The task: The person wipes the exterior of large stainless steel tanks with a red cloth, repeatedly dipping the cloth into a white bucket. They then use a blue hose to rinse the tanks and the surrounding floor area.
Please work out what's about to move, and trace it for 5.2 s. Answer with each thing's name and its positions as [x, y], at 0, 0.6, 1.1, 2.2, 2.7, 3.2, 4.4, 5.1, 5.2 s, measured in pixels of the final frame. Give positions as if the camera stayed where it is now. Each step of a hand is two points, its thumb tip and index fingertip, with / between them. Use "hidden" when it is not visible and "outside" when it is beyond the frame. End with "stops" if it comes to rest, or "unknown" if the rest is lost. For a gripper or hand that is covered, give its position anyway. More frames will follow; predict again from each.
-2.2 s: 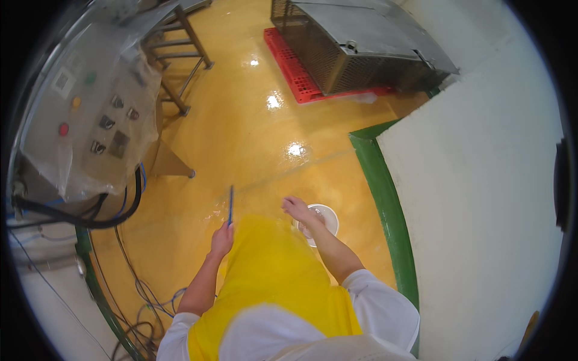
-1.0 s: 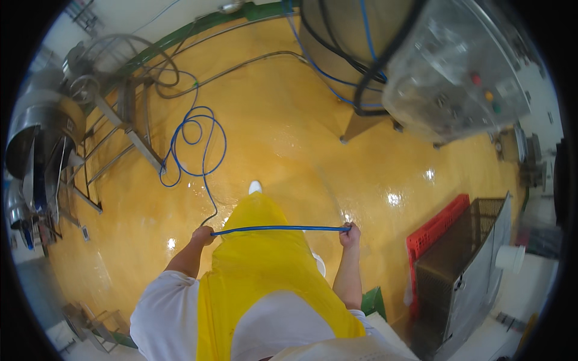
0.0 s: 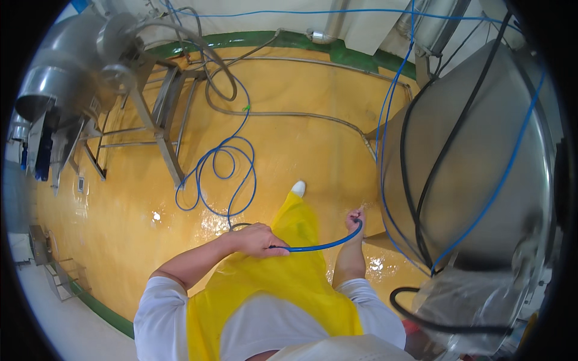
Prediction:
blue water hose: [303, 248] [311, 152] [287, 64] [259, 19] [214, 1] [189, 7] [220, 26] [195, 41] [194, 41]
left hand: [285, 254]/[286, 248] [301, 141]/[298, 146] [275, 63]/[276, 71] outside [226, 13]/[233, 15] [205, 15]/[212, 16] [251, 36]/[256, 35] [247, 45]/[253, 46] [246, 46]/[252, 46]
right hand: [359, 207]/[359, 209] [345, 139]/[345, 140] [318, 73]/[316, 74] [241, 45]/[241, 46] [217, 36]/[218, 36] outside outside outside outside

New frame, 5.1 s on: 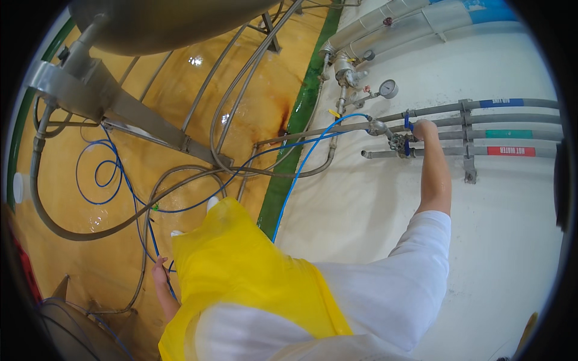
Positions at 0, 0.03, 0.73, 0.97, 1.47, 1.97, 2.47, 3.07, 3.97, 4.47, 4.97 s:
blue water hose: [135, 199] [136, 197] [115, 250] [115, 261] [102, 248] [102, 248] [102, 248] [102, 248] [102, 248] hidden hidden
blue valve lever: [409, 125] [410, 126] [410, 130] [410, 136] hidden hidden hidden hidden hidden hidden hidden
small blue plastic piece: hidden hidden hidden hidden hidden [86, 280] [40, 240] hidden hidden hidden hidden
left hand: [159, 256]/[167, 260] [158, 256]/[167, 260] [153, 281]/[163, 284] [151, 303]/[158, 307] [142, 291]/[141, 290] [81, 281]/[84, 280] [110, 308]/[112, 310] [75, 281]/[78, 284] [41, 257]/[43, 257] [39, 258]/[41, 258] unknown
right hand: [421, 134]/[419, 134] [421, 135]/[419, 135] [411, 126]/[414, 125] [356, 116]/[360, 112] [124, 249]/[123, 244] [71, 268]/[76, 269] [36, 243]/[39, 243] unknown

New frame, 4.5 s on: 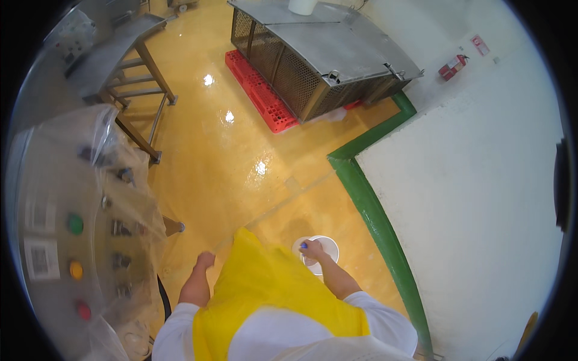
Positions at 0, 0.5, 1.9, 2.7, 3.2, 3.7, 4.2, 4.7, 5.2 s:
small blue plastic piece: [304, 245] [313, 198] [242, 50] [219, 15] [214, 4] [234, 17] [234, 3] outside outside
left hand: [213, 261]/[211, 260] [209, 176]/[208, 179] [188, 97]/[186, 102] [173, 30]/[173, 33] [173, 47]/[172, 51] [186, 10]/[186, 13] [189, 9]/[188, 11] [195, 3]/[194, 4] outside
right hand: [300, 249]/[303, 244] [308, 198]/[311, 202] [241, 51]/[243, 51] [218, 15]/[217, 15] [212, 4]/[212, 4] [231, 16]/[234, 17] [232, 3]/[234, 4] outside outside

